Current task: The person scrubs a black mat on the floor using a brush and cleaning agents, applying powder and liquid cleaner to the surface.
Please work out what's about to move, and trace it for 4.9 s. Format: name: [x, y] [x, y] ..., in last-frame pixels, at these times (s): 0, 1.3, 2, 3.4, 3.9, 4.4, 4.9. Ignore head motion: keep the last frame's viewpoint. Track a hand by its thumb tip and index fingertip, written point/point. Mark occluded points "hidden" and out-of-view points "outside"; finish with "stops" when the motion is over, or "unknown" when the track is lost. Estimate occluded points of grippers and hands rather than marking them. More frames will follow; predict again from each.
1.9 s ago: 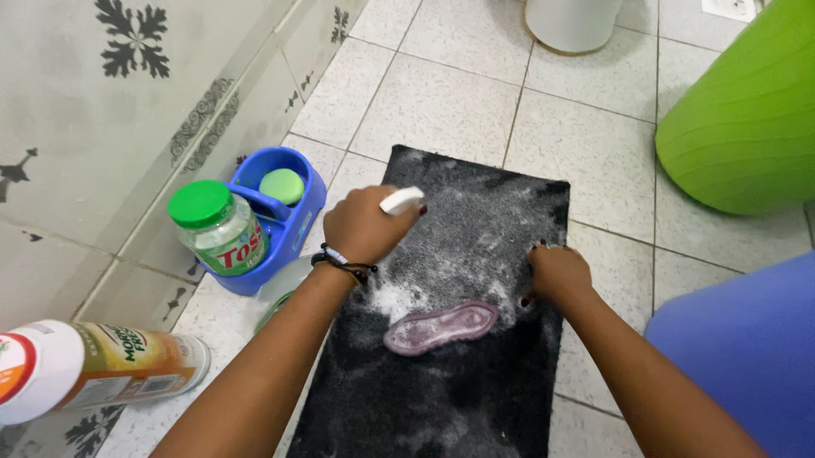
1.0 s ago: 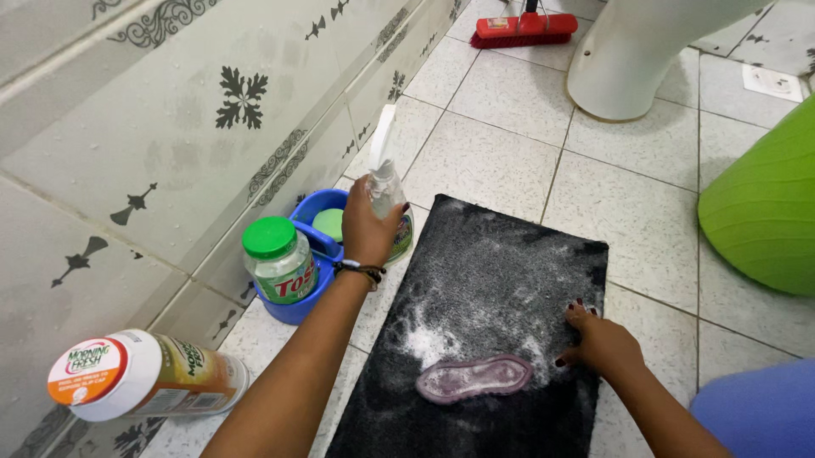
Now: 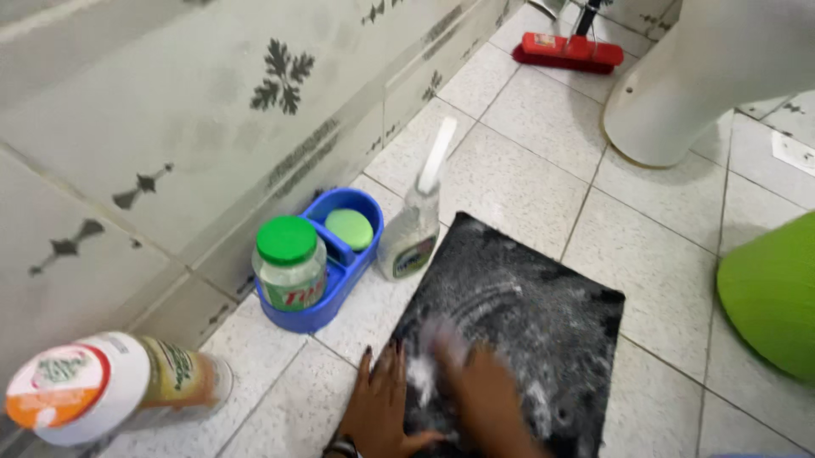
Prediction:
pink and blue scrub brush: [448, 350] [576, 336] [456, 379] [551, 299] [522, 320] [498, 345] [441, 370]
left hand: [440, 435]/[403, 355] [403, 384]/[402, 352] [403, 381]/[404, 352] [407, 380]/[407, 357] [420, 398]/[401, 353] [444, 443]/[404, 355] [453, 389]/[430, 352]
right hand: [460, 352]/[456, 325] [579, 335]/[584, 313] [501, 335]/[497, 316] [563, 304]/[568, 319] [521, 339]/[523, 325] [500, 376]/[501, 341] [429, 440]/[458, 378]

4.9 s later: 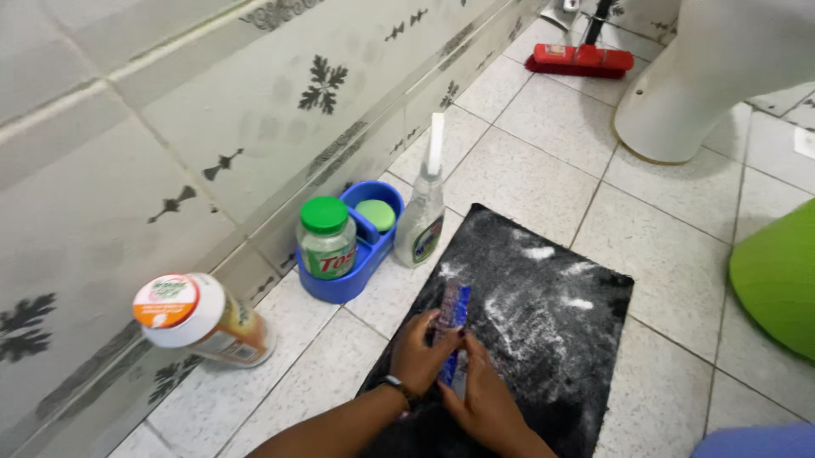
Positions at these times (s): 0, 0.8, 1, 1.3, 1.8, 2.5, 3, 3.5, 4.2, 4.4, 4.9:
pink and blue scrub brush: [452, 328] [391, 311] [366, 301] [360, 302] [354, 309] stops
orange and white cleaning powder bottle: [210, 322] [210, 322] [210, 322] [210, 322] [210, 322] [319, 319] [440, 346] [561, 367] [547, 359] [544, 352] [544, 338]
round orange bottle cap: [166, 300] [166, 300] [166, 300] [166, 300] [205, 304] [265, 309] [384, 342] [568, 323] [498, 306] [483, 302] [372, 360]
left hand: [463, 344]/[444, 316] [383, 330]/[362, 292] [351, 325]/[337, 288] [339, 325]/[341, 293] [273, 274]/[244, 247] [270, 298]/[256, 289] [404, 321]/[386, 300] [569, 330]/[564, 301] [560, 264]/[531, 285] [503, 285]/[506, 279] [392, 380]/[365, 362]
right hand: [440, 384]/[467, 334] [498, 433]/[498, 395] [497, 436]/[497, 395] [487, 434]/[491, 389] [485, 391]/[493, 354] [260, 386]/[268, 322] [369, 373]/[384, 326] [523, 389]/[564, 350] [536, 414]/[586, 370] [530, 405]/[577, 364] [535, 398]/[575, 354]

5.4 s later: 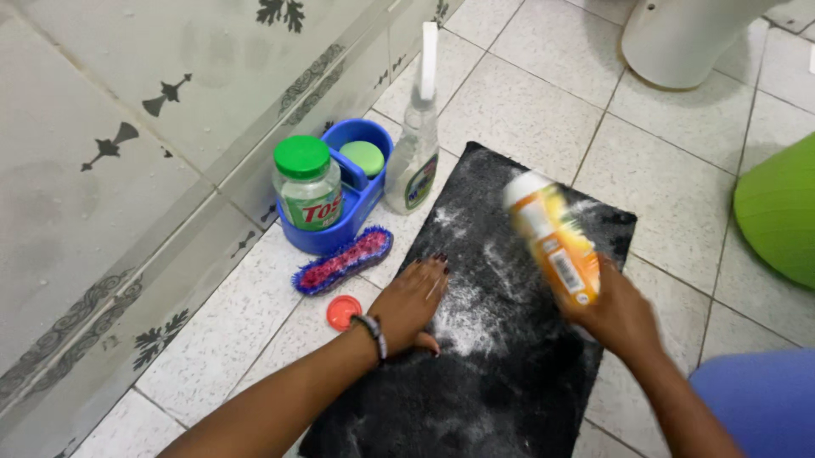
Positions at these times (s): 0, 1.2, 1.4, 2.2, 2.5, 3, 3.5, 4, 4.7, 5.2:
orange and white cleaning powder bottle: [554, 246] [538, 221] [547, 250] [617, 309] [590, 342] [506, 353] [547, 373] [604, 271] [555, 367] [605, 245]
left hand: [442, 349]/[448, 276] [444, 296]/[434, 271] [447, 288]/[434, 267] [439, 298]/[433, 277] [423, 340]/[424, 267] [412, 396]/[394, 301] [438, 419]/[407, 322] [436, 421]/[403, 314] [437, 420]/[412, 310] [465, 296]/[437, 240]
right hand: [556, 297]/[590, 251] [562, 294]/[583, 225] [571, 308]/[599, 242] [627, 371]/[675, 307] [614, 412]/[641, 334] [552, 403]/[550, 329] [508, 400]/[539, 360] [570, 326]/[629, 299] [520, 391]/[538, 343] [581, 336]/[603, 336]

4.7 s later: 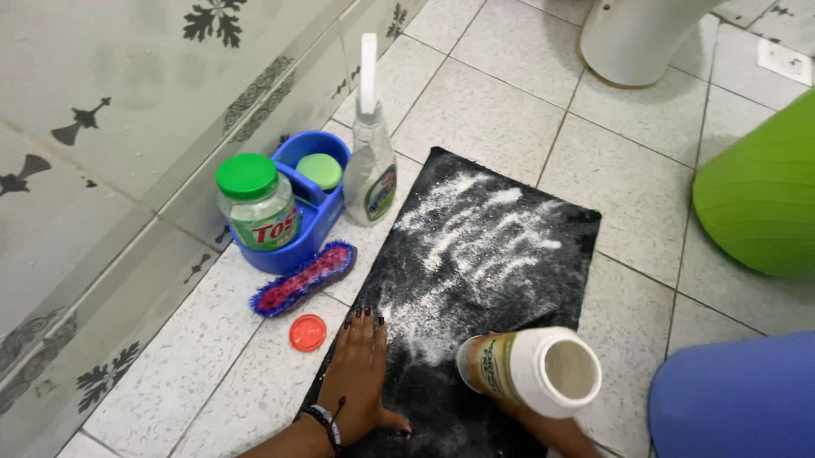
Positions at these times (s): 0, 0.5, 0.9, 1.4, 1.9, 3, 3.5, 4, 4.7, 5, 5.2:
orange and white cleaning powder bottle: [522, 368] [560, 248] stops
black floor mat: [456, 321] [456, 321] [470, 305] [479, 261] [490, 240] [497, 232] [506, 240] [496, 252] [500, 268] [493, 261] [493, 261]
left hand: [410, 431]/[380, 319] [434, 300]/[402, 245] [400, 241]/[403, 231] [418, 217]/[428, 206] [426, 198]/[437, 188] [427, 185]/[438, 171] [433, 184]/[442, 170] [423, 183]/[429, 165] [441, 313]/[419, 235] [414, 331]/[410, 246] [410, 336]/[406, 252]
right hand: [493, 392]/[508, 343] [551, 331]/[572, 329] [568, 291]/[577, 301] [572, 258]/[579, 268] [572, 229]/[580, 236] [577, 212]/[593, 207] [555, 257]/[569, 247] [550, 258]/[563, 236] [549, 268]/[556, 241] [559, 278]/[566, 245] [578, 276]/[573, 267]

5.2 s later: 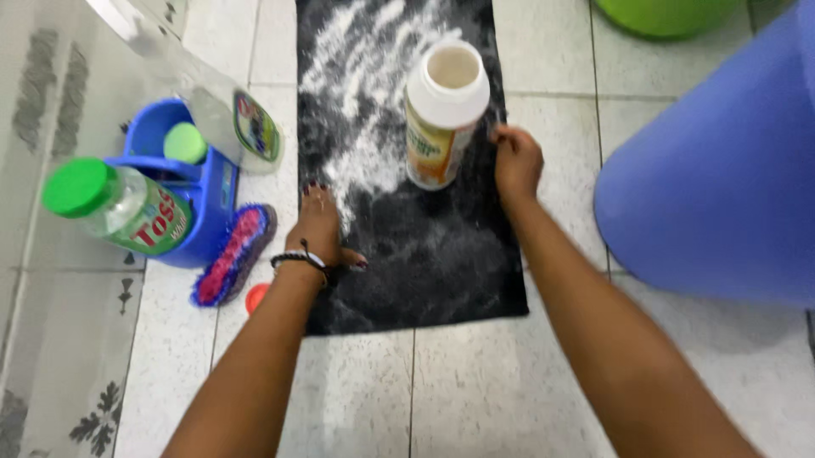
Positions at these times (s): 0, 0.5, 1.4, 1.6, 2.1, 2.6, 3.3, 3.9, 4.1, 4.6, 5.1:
orange and white cleaning powder bottle: [442, 120] [442, 120] [442, 120] [451, 127] [443, 238] [457, 207] [449, 226] [469, 227] [462, 264] [501, 258] [513, 144]
left hand: [363, 266]/[325, 190] [365, 265]/[328, 188] [361, 269]/[324, 191] [359, 270]/[324, 194] [363, 278]/[316, 216] [371, 307]/[314, 229] [370, 310]/[317, 225] [371, 312]/[318, 227] [368, 311]/[316, 224] [371, 311]/[320, 225] [373, 312]/[323, 225]
right hand: [504, 139]/[497, 132] [511, 187]/[513, 177] [488, 166]/[499, 130] [418, 181]/[452, 128] [490, 276]/[470, 205] [492, 255]/[498, 180] [480, 277]/[489, 195] [491, 281]/[498, 200] [482, 299]/[481, 215] [521, 280]/[539, 196] [532, 201]/[548, 114]

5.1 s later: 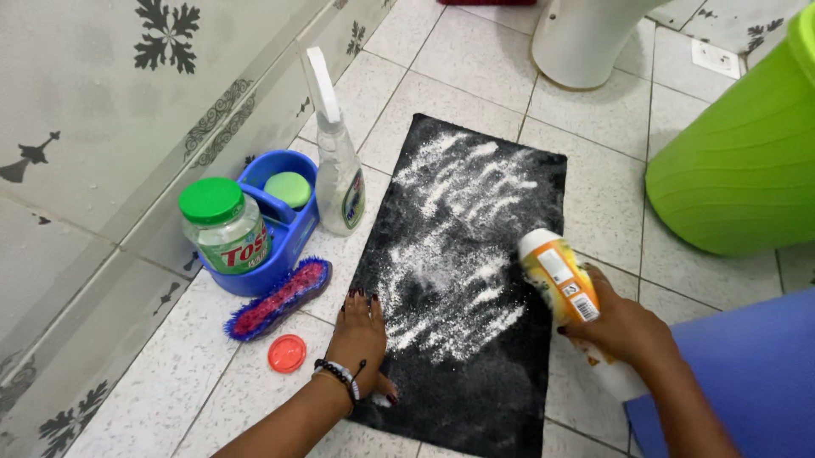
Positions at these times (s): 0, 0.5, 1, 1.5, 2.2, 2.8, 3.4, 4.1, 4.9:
orange and white cleaning powder bottle: [563, 282] [487, 376] [427, 366] [454, 385] [525, 422] [555, 392] [519, 364] [493, 342] [308, 286]
left hand: [392, 398]/[371, 297] [380, 403]/[361, 303] [340, 403]/[347, 312] [344, 399]/[350, 310] [388, 415]/[373, 317] [385, 415]/[374, 319] [389, 411]/[379, 315] [389, 404]/[386, 314] [349, 281]/[294, 221]
right hand: [569, 336]/[593, 267] [506, 411]/[516, 332] [465, 415]/[447, 335] [472, 412]/[453, 333] [529, 434]/[530, 350] [552, 436]/[564, 357] [529, 424]/[544, 343] [509, 404]/[520, 319] [416, 387]/[419, 323]

